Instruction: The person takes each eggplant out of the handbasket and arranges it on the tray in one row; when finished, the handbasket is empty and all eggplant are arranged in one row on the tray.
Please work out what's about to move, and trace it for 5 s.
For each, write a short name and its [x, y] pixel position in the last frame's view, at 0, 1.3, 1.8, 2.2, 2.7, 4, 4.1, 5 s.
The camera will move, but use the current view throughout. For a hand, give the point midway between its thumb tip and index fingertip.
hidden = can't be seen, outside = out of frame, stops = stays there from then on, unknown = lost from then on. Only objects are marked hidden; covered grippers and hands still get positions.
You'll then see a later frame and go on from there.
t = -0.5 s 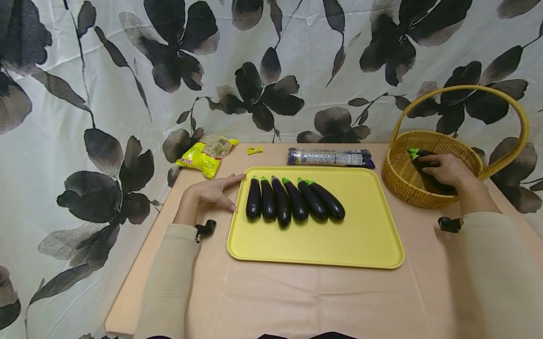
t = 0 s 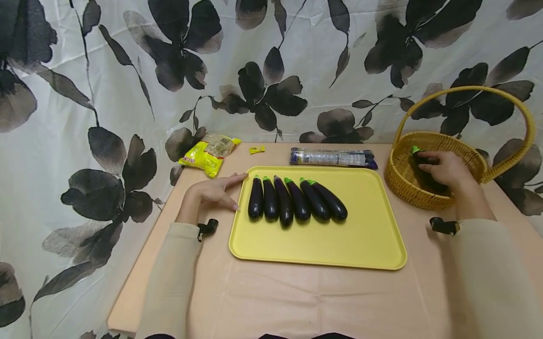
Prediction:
dark purple eggplant with green stem: [426, 172] [416, 160] [406, 157] [381, 162] [363, 172] [348, 197] [348, 198] [345, 201]
right hand: [420, 158] [412, 146] [402, 145] [375, 151] [356, 161] [335, 188] stops

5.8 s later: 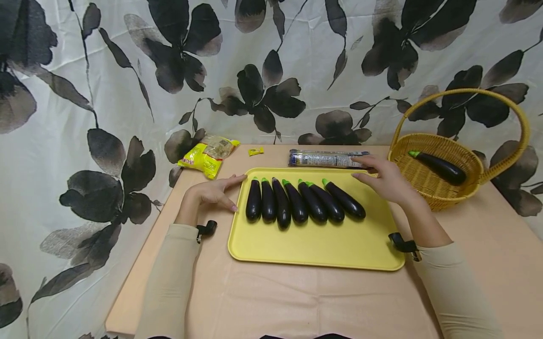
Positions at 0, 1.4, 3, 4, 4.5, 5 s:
dark purple eggplant with green stem: [441, 168] [437, 165] [429, 171] [418, 162] [401, 162] [386, 165]
right hand: [352, 166] [424, 151] [424, 158] [419, 149] [399, 154] [383, 158]

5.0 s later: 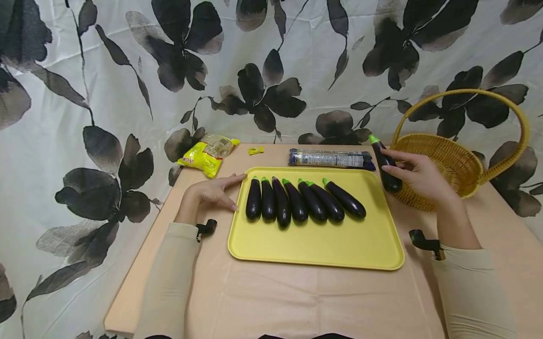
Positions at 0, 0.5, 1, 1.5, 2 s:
dark purple eggplant with green stem: [386, 166] [373, 177] [367, 187] [364, 191] [361, 198]
right hand: [383, 159] [369, 170] [359, 177] [356, 180] [353, 189]

